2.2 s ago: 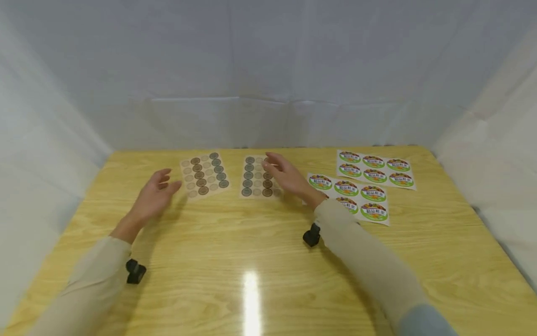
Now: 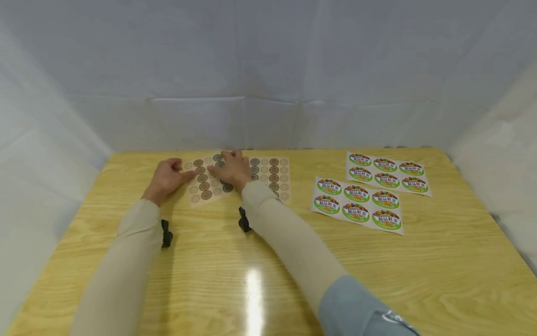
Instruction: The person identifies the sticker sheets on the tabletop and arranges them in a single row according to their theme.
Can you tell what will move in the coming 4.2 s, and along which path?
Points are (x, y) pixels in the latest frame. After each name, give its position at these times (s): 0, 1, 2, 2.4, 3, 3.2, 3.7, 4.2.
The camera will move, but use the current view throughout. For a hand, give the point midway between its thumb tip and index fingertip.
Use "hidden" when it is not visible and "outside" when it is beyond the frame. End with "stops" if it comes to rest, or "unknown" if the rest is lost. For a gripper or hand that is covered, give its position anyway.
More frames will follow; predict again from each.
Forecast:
tan sheet of round stickers: (210, 178) (209, 179) (210, 178) (210, 179) (210, 179) (210, 179) (212, 177) (219, 192)
left hand: (183, 165) (187, 167) (187, 168) (188, 169) (188, 168) (186, 166) (187, 159) (197, 166)
right hand: (211, 159) (210, 160) (212, 162) (212, 162) (213, 162) (215, 160) (220, 150) (226, 163)

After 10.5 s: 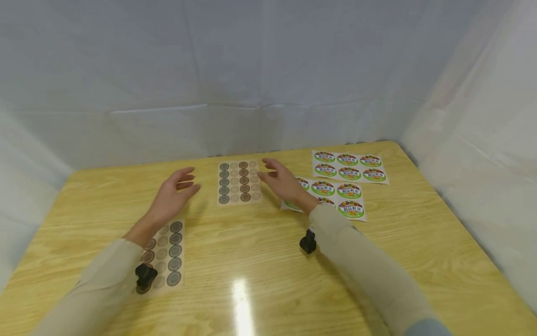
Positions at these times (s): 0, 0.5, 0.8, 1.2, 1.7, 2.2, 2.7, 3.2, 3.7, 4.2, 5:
tan sheet of round stickers: (239, 182) (239, 182) (239, 182) (239, 182) (239, 182) (240, 181) (239, 181) (239, 181) (240, 181) (239, 183) (227, 209)
left hand: (193, 175) (203, 170) (208, 169) (213, 167) (218, 169) (219, 170) (220, 171) (221, 171) (220, 169) (221, 168) (208, 187)
right hand: (254, 166) (250, 164) (250, 166) (246, 166) (244, 167) (244, 167) (243, 169) (242, 169) (242, 167) (241, 168) (232, 189)

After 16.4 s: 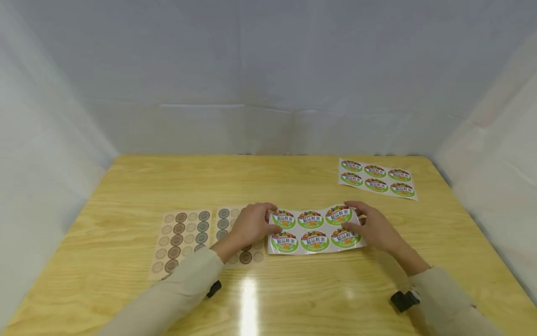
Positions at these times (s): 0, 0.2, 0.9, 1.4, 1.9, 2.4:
right hand: (335, 211) (333, 214) (331, 218) (331, 220) (332, 221) (346, 206)

